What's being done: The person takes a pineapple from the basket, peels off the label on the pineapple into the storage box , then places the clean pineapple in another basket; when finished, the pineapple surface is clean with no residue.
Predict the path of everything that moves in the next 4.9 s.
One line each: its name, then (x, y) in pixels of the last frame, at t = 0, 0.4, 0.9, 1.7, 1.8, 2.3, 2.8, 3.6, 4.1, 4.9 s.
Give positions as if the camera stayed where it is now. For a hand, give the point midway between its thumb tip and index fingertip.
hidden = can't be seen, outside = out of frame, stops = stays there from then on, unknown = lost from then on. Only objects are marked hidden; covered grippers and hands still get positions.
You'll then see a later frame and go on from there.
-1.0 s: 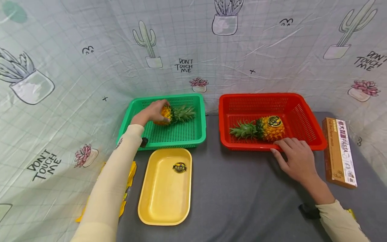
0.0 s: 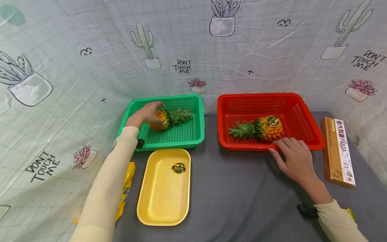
left hand: (164, 116) (165, 113) (175, 110) (232, 115) (239, 115) (253, 118) (261, 119) (256, 129) (252, 129) (250, 128)

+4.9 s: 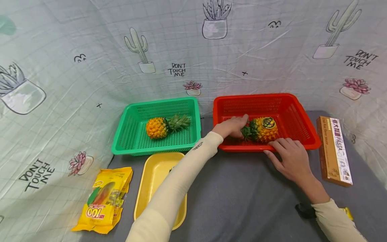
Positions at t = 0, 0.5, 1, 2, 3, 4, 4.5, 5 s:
larger pineapple: (257, 130) (257, 126) (258, 117) (253, 129) (247, 172) (242, 177) stops
round black and yellow label: (268, 123) (270, 120) (270, 110) (269, 123) (262, 170) (254, 174) stops
left hand: (246, 129) (246, 127) (245, 119) (236, 130) (231, 169) (228, 177) stops
right hand: (267, 149) (267, 149) (267, 149) (268, 150) (268, 149) (268, 149) (268, 155) (257, 171)

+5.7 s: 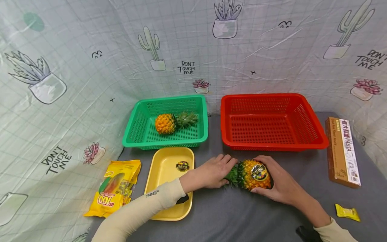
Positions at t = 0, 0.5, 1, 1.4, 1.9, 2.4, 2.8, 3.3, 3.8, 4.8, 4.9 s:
round black and yellow label: (259, 172) (259, 172) (260, 172) (260, 173) (260, 172) (255, 169) (230, 163) (193, 158) (181, 170) (180, 183) (180, 182)
left hand: (233, 174) (246, 171) (256, 168) (257, 169) (257, 168) (253, 167) (227, 160) (192, 153) (180, 165) (177, 178) (177, 178)

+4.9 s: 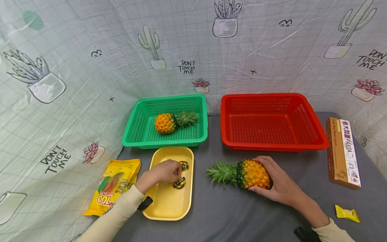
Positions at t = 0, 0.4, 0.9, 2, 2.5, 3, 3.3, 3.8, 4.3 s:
left hand: (176, 177) (177, 177) (177, 172) (241, 173) (251, 171) (251, 177) stops
right hand: (251, 174) (251, 175) (251, 175) (251, 175) (252, 174) (252, 175) (252, 174) (252, 174) (261, 168)

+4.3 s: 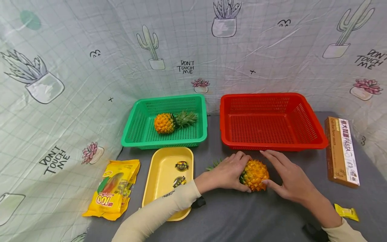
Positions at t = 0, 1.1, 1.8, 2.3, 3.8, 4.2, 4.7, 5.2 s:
larger pineapple: (248, 175) (248, 176) (249, 179) (246, 167) (182, 121) (184, 127) stops
left hand: (251, 176) (250, 176) (251, 179) (249, 165) (184, 122) (187, 127) stops
right hand: (260, 167) (271, 147) stops

